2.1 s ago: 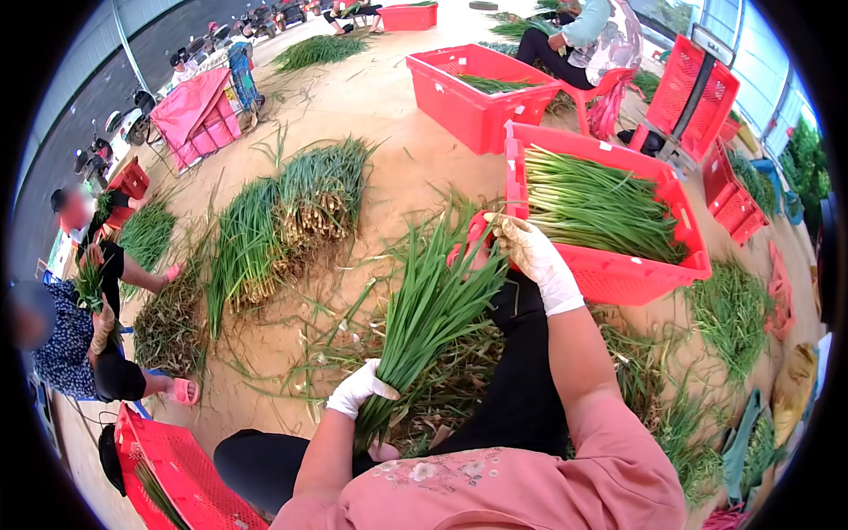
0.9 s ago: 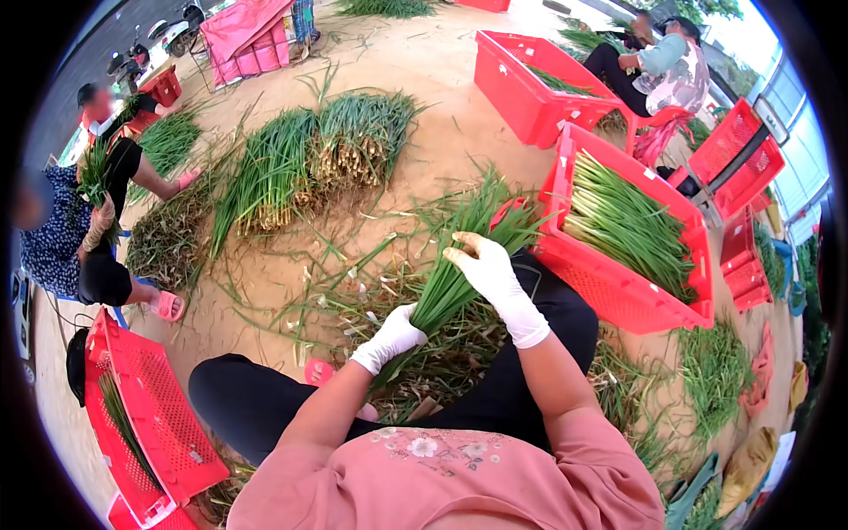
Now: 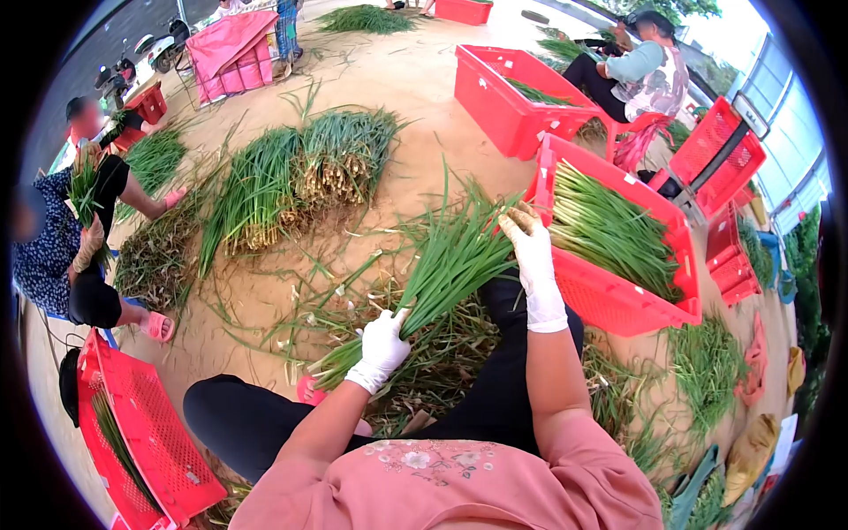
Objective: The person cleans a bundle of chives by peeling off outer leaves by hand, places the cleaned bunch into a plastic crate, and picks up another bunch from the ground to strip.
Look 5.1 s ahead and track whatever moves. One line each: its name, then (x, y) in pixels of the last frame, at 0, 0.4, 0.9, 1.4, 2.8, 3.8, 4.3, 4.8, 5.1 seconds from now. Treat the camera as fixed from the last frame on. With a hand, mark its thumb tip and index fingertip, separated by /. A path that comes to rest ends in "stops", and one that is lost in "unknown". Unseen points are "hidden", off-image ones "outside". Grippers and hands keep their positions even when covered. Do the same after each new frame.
bunch of green chives: (431, 285) (429, 286) (429, 289) (421, 285) (423, 286) (430, 299) (434, 306) stops
left hand: (403, 340)/(406, 310) (398, 340)/(404, 308) (395, 340)/(403, 308) (390, 334)/(395, 304) (390, 333)/(400, 301) (384, 344)/(398, 314) stops
right hand: (507, 218)/(514, 207) (519, 234)/(521, 221) (502, 246)/(502, 241) (532, 225)/(534, 218) (483, 255)/(485, 250) (500, 247)/(495, 247) (523, 229)/(519, 231) (491, 261)/(495, 257) (491, 258)/(492, 257)

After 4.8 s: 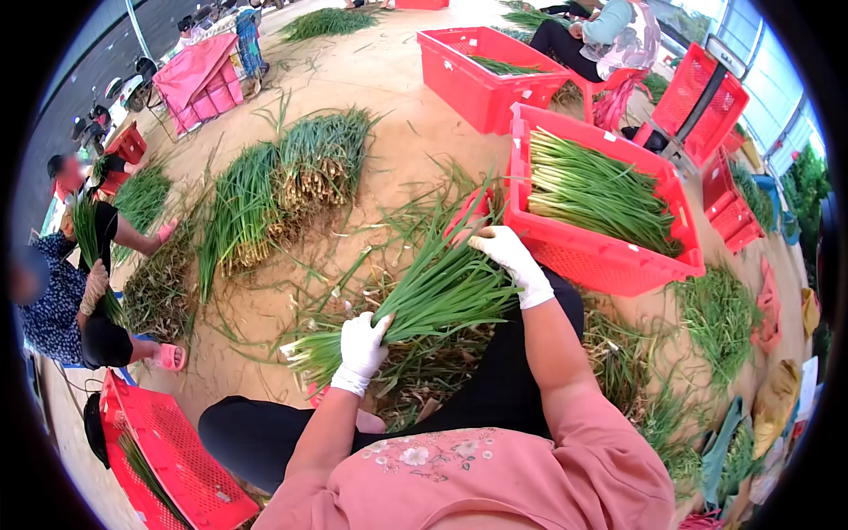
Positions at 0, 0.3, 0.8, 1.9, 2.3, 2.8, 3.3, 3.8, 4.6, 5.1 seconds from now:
bunch of green chives: (421, 298) (423, 299) (409, 291) (378, 269) (407, 276) (408, 278) (382, 265) (311, 258) (326, 263) (361, 268)
left hand: (379, 342)/(391, 315) (380, 342)/(393, 318) (367, 338)/(376, 308) (376, 332)/(376, 316) (388, 339)/(391, 321) (385, 339)/(386, 319) (388, 329)/(387, 308) (341, 279)/(341, 270) (334, 277)/(348, 263) (317, 280)/(354, 268)
right hand: (471, 240)/(477, 235) (471, 236)/(474, 235) (532, 212)/(532, 219) (495, 212)/(494, 200) (503, 206)/(501, 203) (453, 237)/(451, 231) (414, 270)/(420, 256) (366, 355)/(383, 302) (376, 352)/(374, 320) (384, 333)/(377, 320)

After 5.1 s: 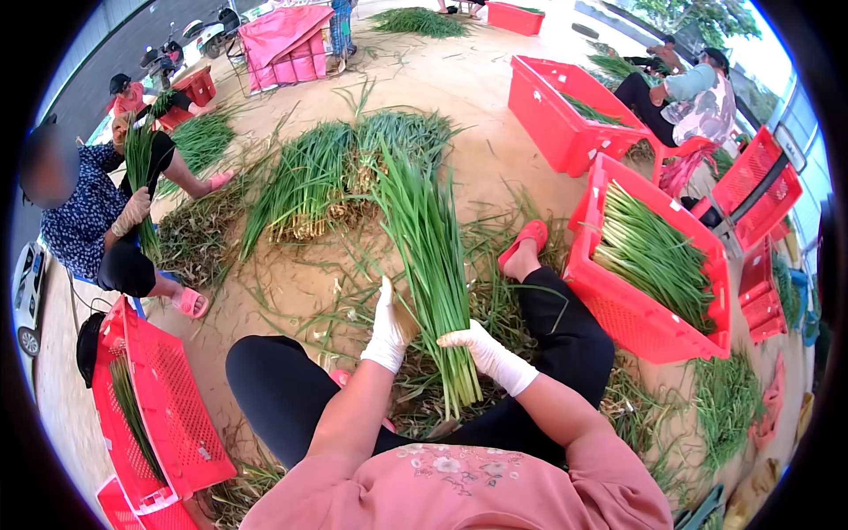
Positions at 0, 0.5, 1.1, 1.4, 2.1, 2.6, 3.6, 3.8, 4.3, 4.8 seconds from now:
bunch of green chives: (435, 276) (409, 282) (447, 264) (439, 253) (462, 258) (466, 258) (494, 265) (482, 234) (469, 264) (461, 284)
left hand: (389, 276)/(425, 274) (420, 288)/(423, 277) (468, 318)/(462, 293) (454, 313)/(452, 290) (467, 325)/(470, 301) (463, 311)/(464, 299) (477, 319)/(479, 307) (460, 297)/(461, 271) (425, 297)/(427, 244) (420, 314)/(430, 264)
right hand: (441, 345)/(436, 330) (433, 369)/(431, 343) (432, 357)/(431, 339) (443, 351)/(452, 306) (544, 223)/(535, 217) (570, 240)/(578, 234) (587, 225)/(587, 225) (623, 219)/(620, 214) (575, 254)/(590, 225) (601, 223)/(594, 226)

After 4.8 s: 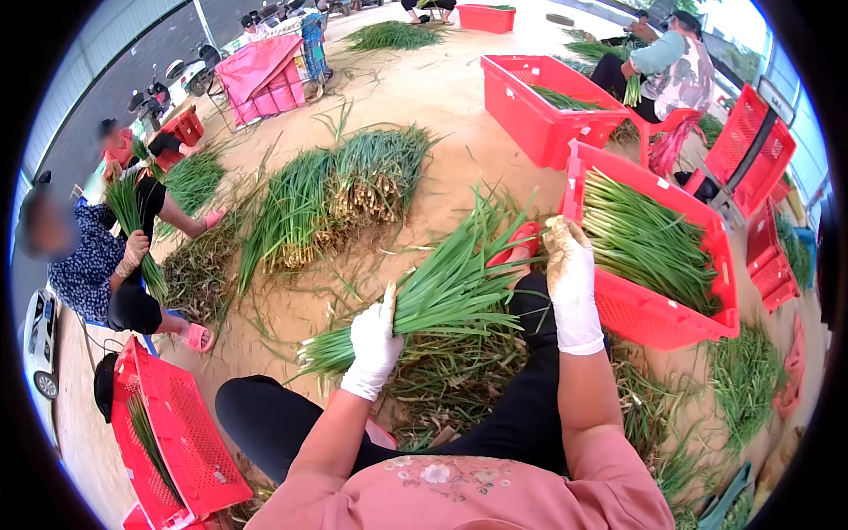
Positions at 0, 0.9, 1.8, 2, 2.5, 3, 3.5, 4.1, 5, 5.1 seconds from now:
bunch of green chives: (427, 298) (436, 328) (434, 327) (433, 328) (431, 329) (306, 241) (341, 224) (451, 279) (430, 295) (425, 297)
left hand: (392, 331)/(391, 283) (398, 342)/(408, 303) (397, 344)/(404, 304) (397, 344)/(404, 304) (398, 343)/(408, 303) (333, 272)/(324, 259) (368, 248)/(356, 240) (411, 373)/(413, 319) (436, 377)/(437, 361) (432, 375)/(434, 362)
right hand: (559, 219)/(553, 222) (513, 261)/(508, 251) (500, 272)/(506, 265) (497, 269)/(504, 262) (491, 267)/(495, 262) (417, 292)/(429, 243) (354, 270)/(357, 254) (457, 250)/(446, 239) (428, 274)/(422, 276) (429, 270)/(421, 276)

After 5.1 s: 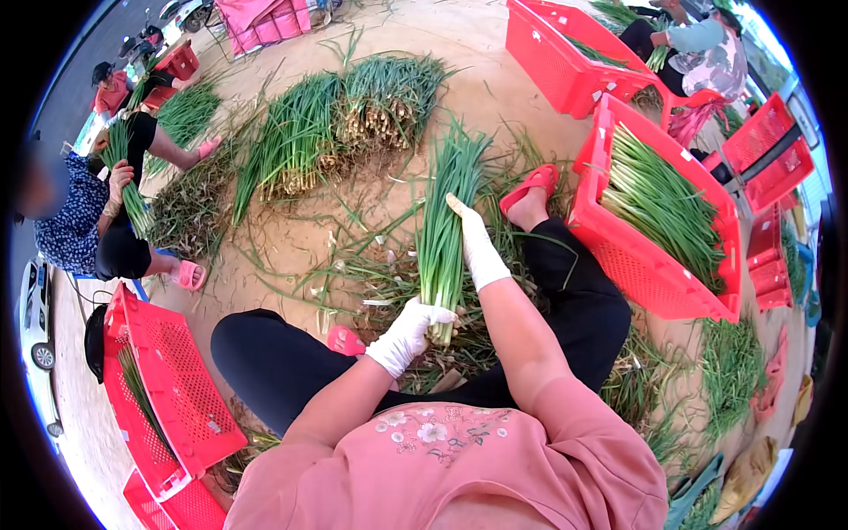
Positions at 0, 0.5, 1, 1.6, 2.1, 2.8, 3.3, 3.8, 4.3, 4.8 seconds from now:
bunch of green chives: (447, 228) (438, 250) (447, 221) (460, 204) (458, 206) (464, 214) (443, 278) (399, 233) (371, 232) (541, 234)
left hand: (452, 314)/(454, 300) (447, 324)/(442, 310) (452, 330)/(449, 306) (445, 339)/(447, 315) (441, 340)/(442, 315) (440, 343)/(443, 315) (456, 346)/(472, 333) (436, 275)/(422, 248) (401, 274)/(393, 256) (459, 321)/(425, 247)
right hand: (452, 200)/(440, 206) (433, 277)/(430, 285) (435, 272)/(439, 261) (484, 195)/(492, 173) (543, 179)/(545, 175) (620, 190)/(616, 186) (444, 292)/(420, 290) (442, 328)/(450, 301) (403, 358)/(434, 284) (450, 288)/(463, 255)

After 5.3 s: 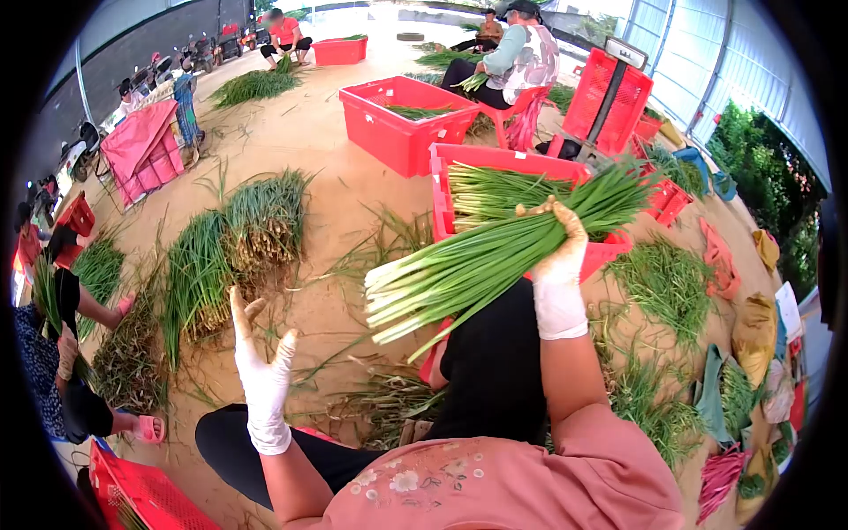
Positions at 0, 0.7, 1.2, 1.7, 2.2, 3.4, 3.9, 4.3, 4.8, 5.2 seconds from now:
bunch of green chives: (510, 248) (543, 175) (513, 191) stops
left hand: (304, 335)/(240, 290) (309, 330)/(279, 304) (310, 351)/(281, 331) (329, 356)/(300, 335) (331, 353)/(311, 332) (340, 361)/(323, 348) (348, 377)/(335, 372) (346, 371)/(326, 362) (258, 264)/(231, 270) (263, 221)/(243, 226)
right hand: (559, 207)/(553, 201) (578, 153)/(576, 153) (503, 175)/(513, 169) (480, 199)/(482, 201) (467, 195)/(470, 200) (453, 173)/(457, 159) (464, 171)/(473, 155) (458, 178)/(462, 172) (444, 226)/(443, 207) (444, 223)/(441, 207)

